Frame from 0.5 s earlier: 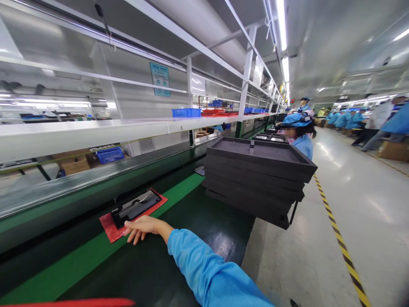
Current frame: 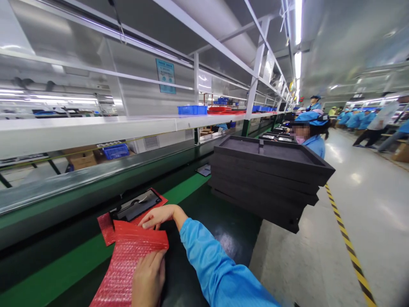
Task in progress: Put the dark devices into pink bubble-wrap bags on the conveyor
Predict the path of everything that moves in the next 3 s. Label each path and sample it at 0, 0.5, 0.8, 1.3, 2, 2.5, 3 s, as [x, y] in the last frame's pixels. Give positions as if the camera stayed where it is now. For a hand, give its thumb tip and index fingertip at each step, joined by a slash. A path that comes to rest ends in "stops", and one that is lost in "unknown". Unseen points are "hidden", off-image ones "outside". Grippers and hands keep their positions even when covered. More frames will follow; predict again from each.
pink bubble-wrap bag: [130, 264] [139, 252] [149, 241] [156, 232] [156, 230] [156, 228] [154, 225]
left hand: [159, 258]/[166, 253] [165, 254]/[168, 246] [164, 256]/[164, 247] [162, 259]/[161, 247] [162, 259]/[159, 247] [162, 258]/[158, 246] [158, 252]/[156, 243]
right hand: [138, 232]/[139, 232] [163, 217]/[166, 214] [170, 209]/[173, 209] [174, 206]/[177, 206] [176, 203]/[177, 203] [176, 201]/[176, 203] [174, 199]/[175, 201]

